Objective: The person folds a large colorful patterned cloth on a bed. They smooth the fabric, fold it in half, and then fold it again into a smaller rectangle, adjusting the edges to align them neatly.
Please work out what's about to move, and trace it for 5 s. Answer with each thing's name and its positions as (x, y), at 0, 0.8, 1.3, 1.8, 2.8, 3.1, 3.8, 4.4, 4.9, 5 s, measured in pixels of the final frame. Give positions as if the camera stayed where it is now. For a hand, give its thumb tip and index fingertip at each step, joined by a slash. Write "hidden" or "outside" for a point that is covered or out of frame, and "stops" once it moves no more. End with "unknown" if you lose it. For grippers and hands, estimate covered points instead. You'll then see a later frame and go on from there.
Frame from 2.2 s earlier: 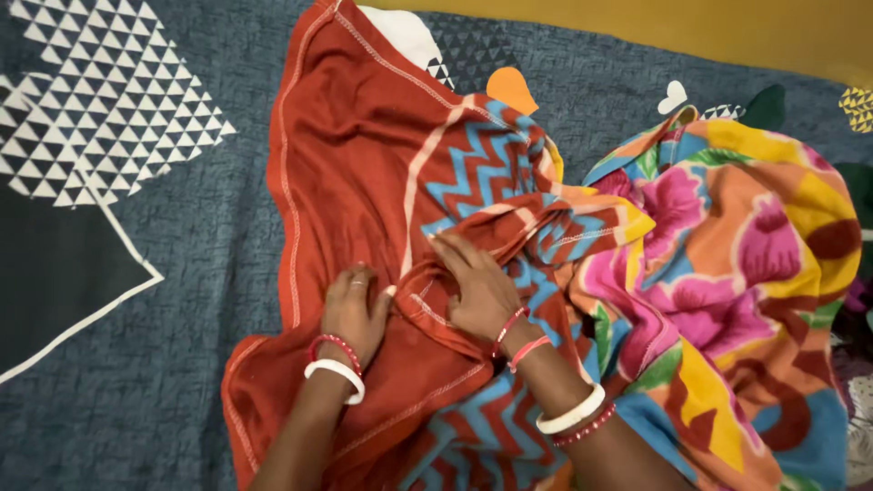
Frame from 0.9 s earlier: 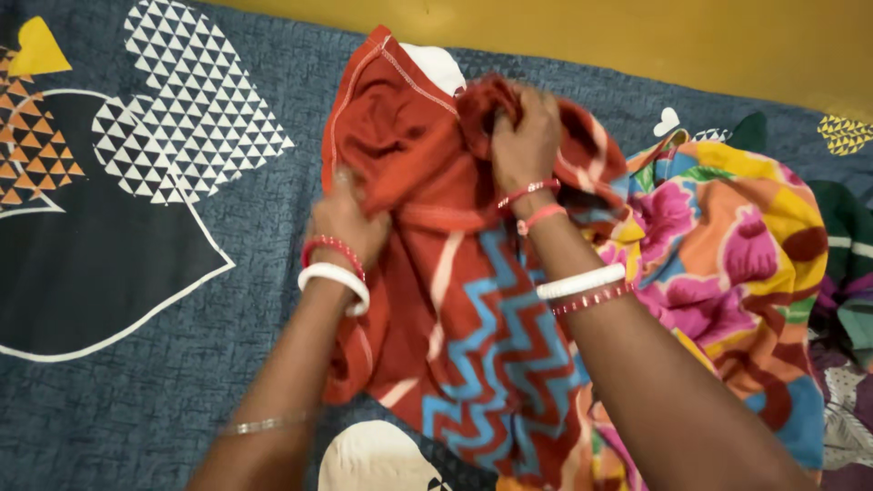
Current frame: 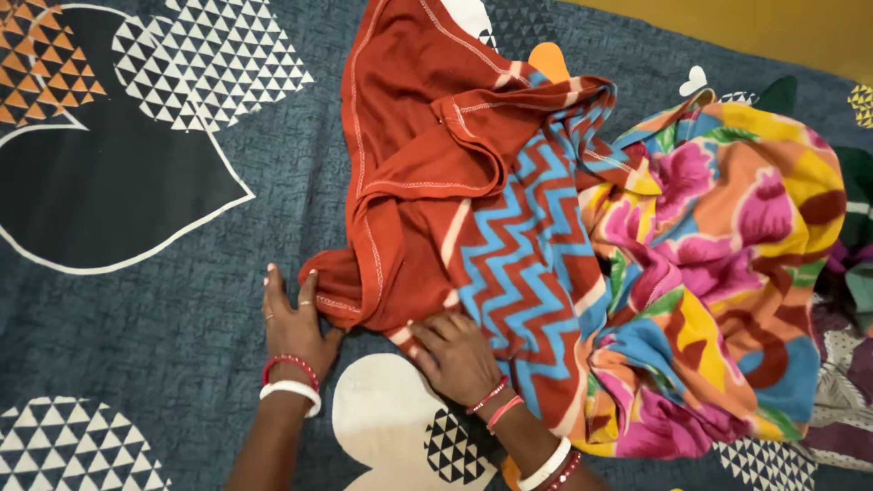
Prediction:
colorful floral cloth with red zigzag border: (580, 252) (595, 302) (583, 308) (577, 287) (528, 195) (540, 204) (542, 193) (549, 206) (551, 221) (553, 224)
left hand: (347, 324)/(313, 267) (280, 334)/(274, 324) (241, 392)/(201, 388) (287, 320)/(268, 299) (314, 189)/(298, 146) (319, 207)/(308, 165) (313, 208)/(314, 171) (315, 209)/(314, 173) (321, 204)/(311, 191) (322, 227)/(304, 214)
right hand: (415, 351)/(411, 326) (473, 390)/(453, 370) (418, 445)/(395, 415) (396, 298)/(391, 268) (416, 176)/(453, 135) (434, 197)/(454, 166) (368, 33)/(379, 25) (361, 234)/(377, 191) (356, 226)/(374, 185) (354, 244)/(373, 201)

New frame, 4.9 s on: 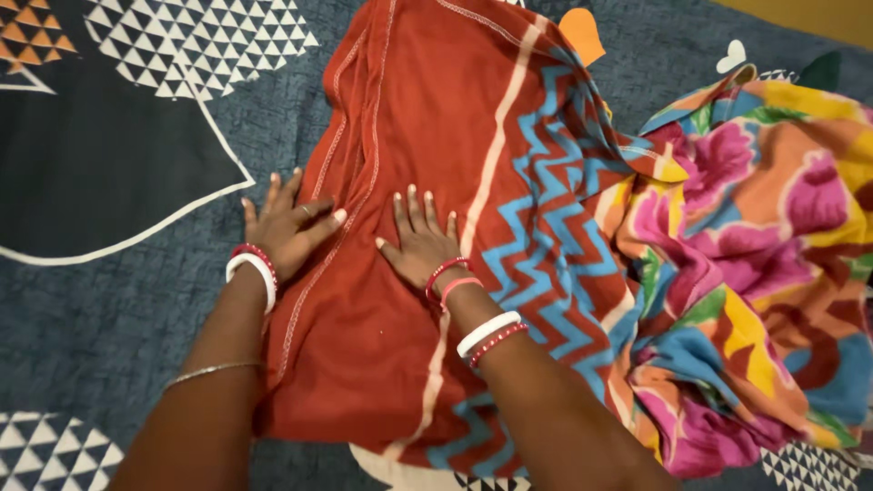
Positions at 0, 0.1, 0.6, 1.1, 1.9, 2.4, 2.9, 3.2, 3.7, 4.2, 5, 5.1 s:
colorful floral cloth with red zigzag border: (600, 252) (604, 256) (606, 296) (611, 302) (618, 327) (614, 299) (595, 264) (597, 249) (602, 215) (584, 193) (580, 186) (582, 185)
left hand: (343, 221)/(329, 201) (345, 249)/(321, 228) (303, 352)/(274, 322) (267, 382)/(231, 370) (204, 455)/(184, 429) (298, 334)/(237, 313) (302, 212)/(251, 198) (300, 204)/(254, 205) (309, 184)/(303, 138) (298, 184)/(288, 142) stops
right hand: (379, 244)/(400, 197) (377, 266)/(399, 216) (368, 418)/(383, 340) (400, 439)/(379, 391) outside/(346, 473) (369, 364)/(366, 322) (361, 251)/(359, 180) (359, 264)/(351, 198) (362, 255)/(353, 193) (332, 199)/(339, 151) (310, 93)/(330, 72) (335, 101)/(343, 71)

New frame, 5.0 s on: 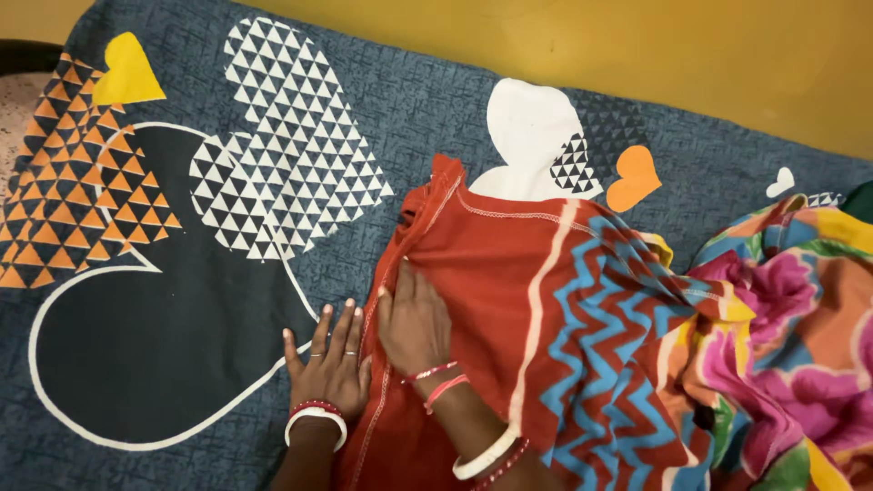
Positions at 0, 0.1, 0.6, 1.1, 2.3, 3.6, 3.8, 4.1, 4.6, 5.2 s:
colorful floral cloth with red zigzag border: (662, 389) (662, 384) (636, 354) (649, 349) (650, 333) (649, 347) (642, 358) (637, 363) (634, 362) (640, 357)
left hand: (367, 357)/(356, 310) (366, 358)/(356, 311) (369, 338)/(349, 303) (391, 256)/(378, 222) (391, 264)/(373, 230) (399, 263)/(378, 226) (396, 253)/(382, 233) (395, 260)/(383, 257) (369, 236)/(367, 224) (374, 246)/(359, 232)
right hand: (387, 285)/(404, 260) (407, 284)/(413, 254) (385, 291)/(421, 234) (390, 279)/(428, 227) (428, 228)/(444, 212) (424, 209)/(438, 185) (415, 208)/(434, 186) (441, 206)/(465, 190) (456, 160)/(465, 149) (462, 240)/(466, 214)

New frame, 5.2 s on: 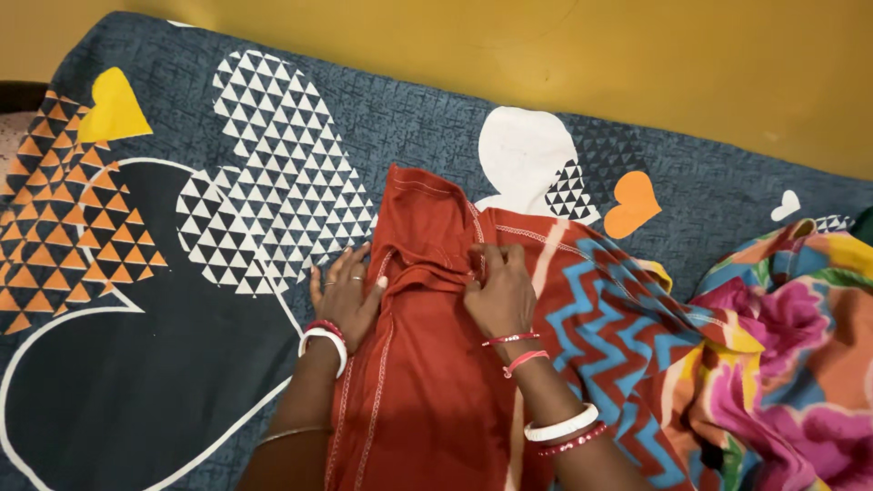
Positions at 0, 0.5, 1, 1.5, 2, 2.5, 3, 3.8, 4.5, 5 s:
colorful floral cloth with red zigzag border: (662, 398) (664, 393) (655, 388) (648, 383) (658, 392) (656, 387) (655, 386) (670, 404) (666, 427) (681, 454)
left hand: (381, 279)/(366, 263) (390, 290)/(372, 274) (379, 287)/(369, 276) (376, 288)/(371, 251) (371, 287)/(369, 254) (387, 294)/(364, 253) (386, 301)/(362, 258) (425, 441)/(407, 401) (412, 440)/(394, 397) (415, 451)/(395, 403)
right hand: (471, 274)/(474, 247) (458, 231)/(462, 222) (436, 211)/(455, 166) (412, 200)/(431, 162) (465, 256)/(503, 253) (441, 197)/(445, 182) (405, 337)/(437, 289) (407, 346)/(432, 297) (563, 387)/(580, 347) outside

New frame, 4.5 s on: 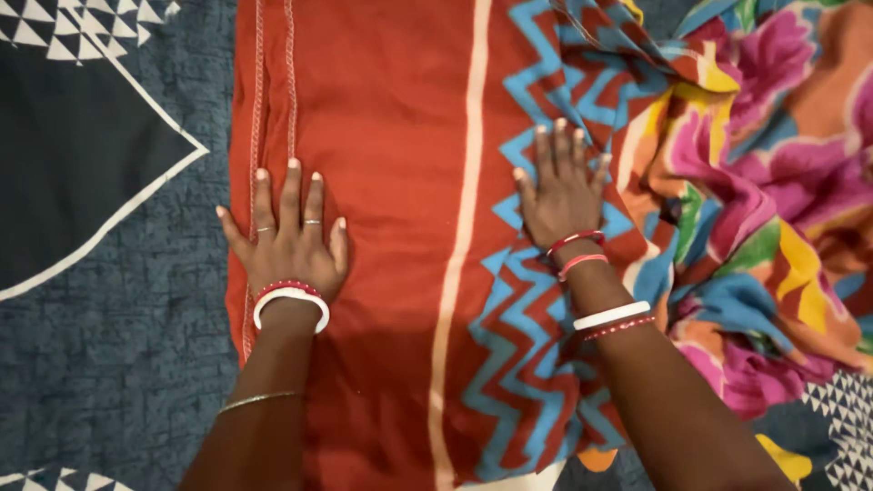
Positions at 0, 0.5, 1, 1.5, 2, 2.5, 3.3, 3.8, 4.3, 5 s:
colorful floral cloth with red zigzag border: (625, 198) (636, 227) (628, 242) (625, 282) (651, 306) (636, 283) (576, 217) (546, 211) (554, 197) (548, 207)
left hand: (337, 221)/(313, 176) (341, 233)/(316, 183) (315, 306)/(290, 251) (271, 365)/(207, 334) (259, 411)/(230, 399) (201, 472)/(163, 439) (249, 193)/(190, 149) (258, 181)/(196, 149) (251, 169)/(202, 150) (107, 68)/(22, 18)
right hand: (517, 173)/(542, 128) (358, 333)/(381, 273) (511, 312)/(548, 275) (259, 468)/(285, 382) outside/(301, 464) outside (287, 134)/(294, 80) (291, 90)/(285, 42) (264, 67)/outside outside

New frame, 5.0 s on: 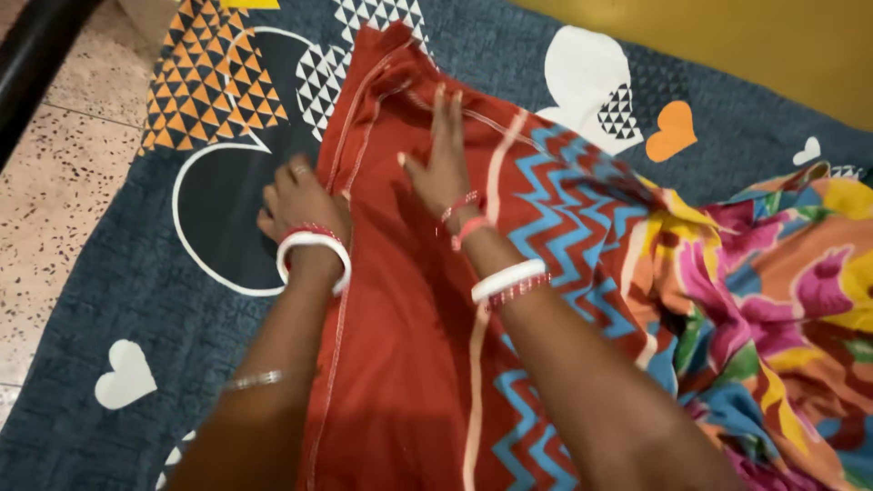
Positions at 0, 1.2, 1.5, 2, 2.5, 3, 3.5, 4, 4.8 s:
colorful floral cloth with red zigzag border: (638, 321) (700, 397) (716, 418) (754, 490) outside outside outside (716, 416) (681, 337)
left hand: (343, 196)/(305, 164) outside outside outside outside outside outside outside (432, 473)/(411, 422)
right hand: (401, 157)/(443, 88) outside outside outside outside outside outside outside (616, 406)/(638, 377)

